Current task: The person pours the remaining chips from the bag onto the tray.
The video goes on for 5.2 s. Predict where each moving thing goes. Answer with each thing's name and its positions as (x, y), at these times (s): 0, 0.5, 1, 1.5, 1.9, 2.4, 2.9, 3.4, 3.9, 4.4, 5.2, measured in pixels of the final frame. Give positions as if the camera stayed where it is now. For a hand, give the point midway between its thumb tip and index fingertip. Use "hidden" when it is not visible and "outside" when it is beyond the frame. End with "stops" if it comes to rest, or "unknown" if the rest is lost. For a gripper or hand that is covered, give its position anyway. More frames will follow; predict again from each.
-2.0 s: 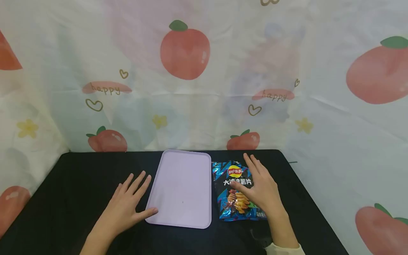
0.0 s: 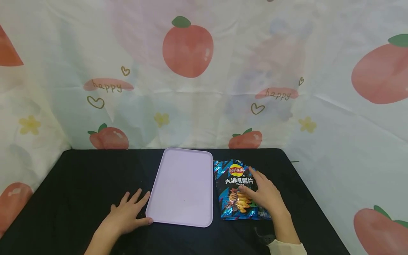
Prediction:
blue and black chip bag: (240, 190) (240, 190) (241, 189) (240, 182) (233, 179) (226, 173) (219, 168) (214, 168) (209, 168) (206, 167) (203, 168)
right hand: (253, 176) (263, 176) (265, 176) (267, 164) (260, 159) (249, 153) (239, 150) (230, 149) (223, 148) (216, 149) (206, 151)

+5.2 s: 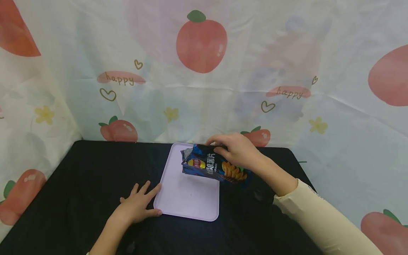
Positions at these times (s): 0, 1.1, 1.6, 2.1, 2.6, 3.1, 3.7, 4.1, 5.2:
blue and black chip bag: (215, 164) (217, 164) (220, 164) (218, 162) (220, 164) (222, 164) (223, 163) (225, 165) (225, 166)

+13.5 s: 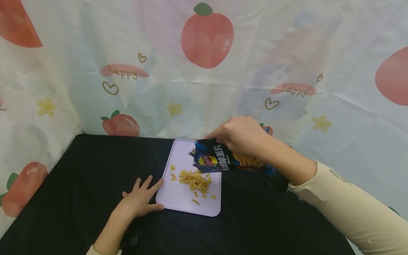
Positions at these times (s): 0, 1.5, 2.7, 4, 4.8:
blue and black chip bag: (231, 156) (227, 153) (233, 157) (254, 177) hidden
right hand: (218, 140) (217, 138) (233, 134) (284, 165) unknown

